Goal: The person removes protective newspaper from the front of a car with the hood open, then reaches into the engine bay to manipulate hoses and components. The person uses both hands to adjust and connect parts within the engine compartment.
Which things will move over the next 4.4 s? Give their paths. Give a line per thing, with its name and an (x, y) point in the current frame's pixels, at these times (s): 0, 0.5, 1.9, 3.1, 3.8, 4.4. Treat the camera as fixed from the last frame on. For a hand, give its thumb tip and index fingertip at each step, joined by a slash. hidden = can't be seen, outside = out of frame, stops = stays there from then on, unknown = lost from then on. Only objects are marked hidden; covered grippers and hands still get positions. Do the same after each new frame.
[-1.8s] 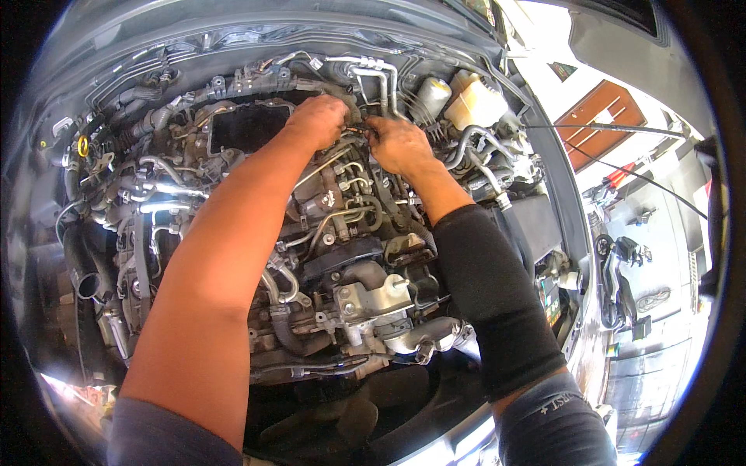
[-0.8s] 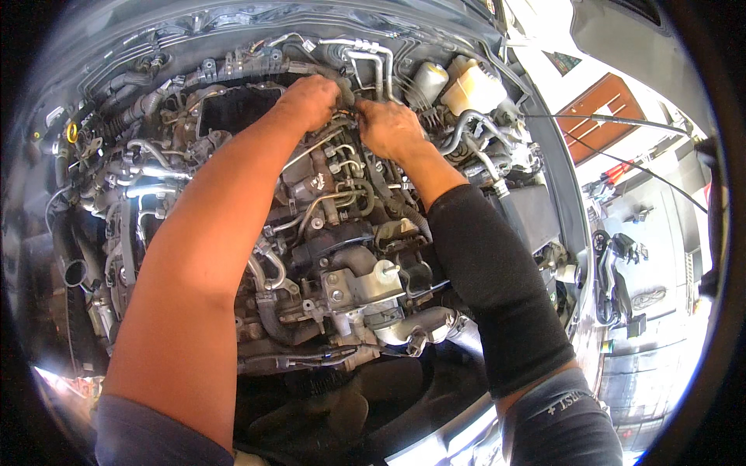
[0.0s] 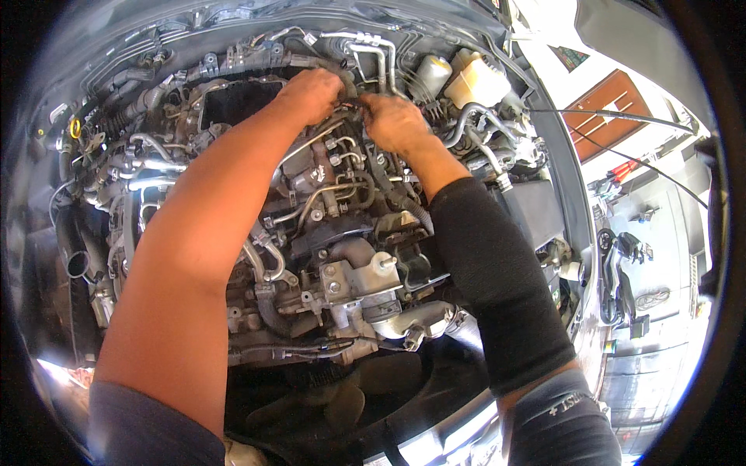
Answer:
right hand: (372, 115)/(362, 100) (368, 116)/(359, 103) (358, 110)/(356, 97) stops

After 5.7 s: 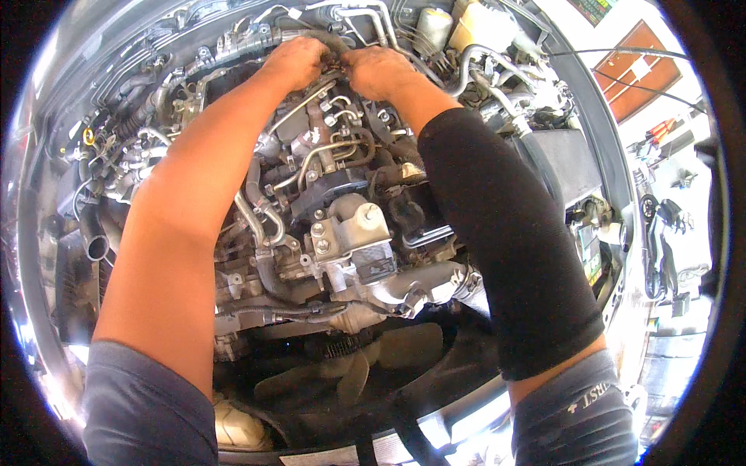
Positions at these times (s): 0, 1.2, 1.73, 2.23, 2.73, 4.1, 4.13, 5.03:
long-nose pliers: (337, 65) (376, 50) (374, 46) (369, 48) (368, 46) (198, 180) (199, 179) (196, 172)
left hand: (314, 69)/(324, 56) (312, 68)/(324, 65) (295, 76)/(311, 69) (304, 98)/(308, 81) (254, 417)/(233, 399) (255, 439)/(225, 407) stops
right hand: (356, 74)/(350, 64) (382, 59)/(385, 55) (379, 62)/(378, 54) (376, 63)/(375, 55) (376, 54)/(379, 49) (194, 189)/(212, 181) (196, 191)/(214, 184) (194, 178)/(213, 173)

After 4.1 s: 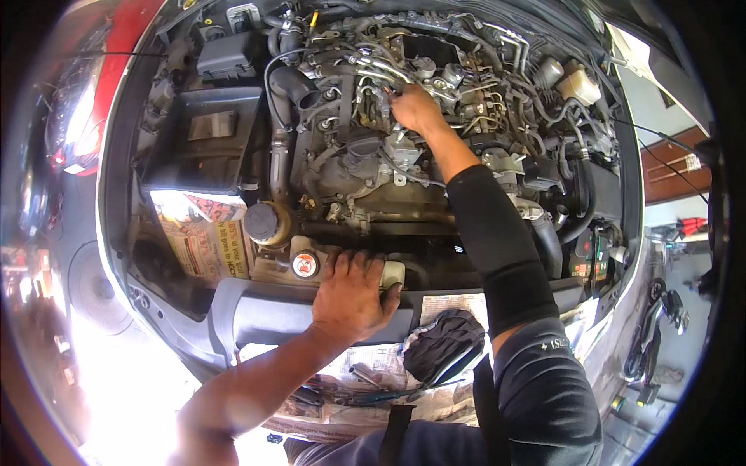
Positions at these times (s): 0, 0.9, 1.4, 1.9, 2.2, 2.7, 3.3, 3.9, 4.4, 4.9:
long-nose pliers: (392, 93) (395, 88) (493, 216) (490, 226) (489, 227) (488, 226) (488, 227) (484, 221) (489, 220) (503, 219)
left hand: (394, 287)/(380, 254) (394, 286)/(379, 254) (387, 282)/(376, 255) (381, 281)/(373, 257) (382, 282)/(375, 255) (379, 282)/(374, 256) (373, 281)/(371, 256) (356, 265)/(346, 234) (381, 267)/(368, 241) (395, 269)/(375, 245)
right hand: (390, 100)/(397, 102) (398, 91)/(403, 95) (493, 226)/(498, 221) (489, 237)/(492, 232) (489, 237)/(491, 237) (488, 236)/(490, 234) (487, 235)/(489, 232) (484, 238)/(484, 230) (489, 234)/(496, 222) (502, 226)/(511, 218)

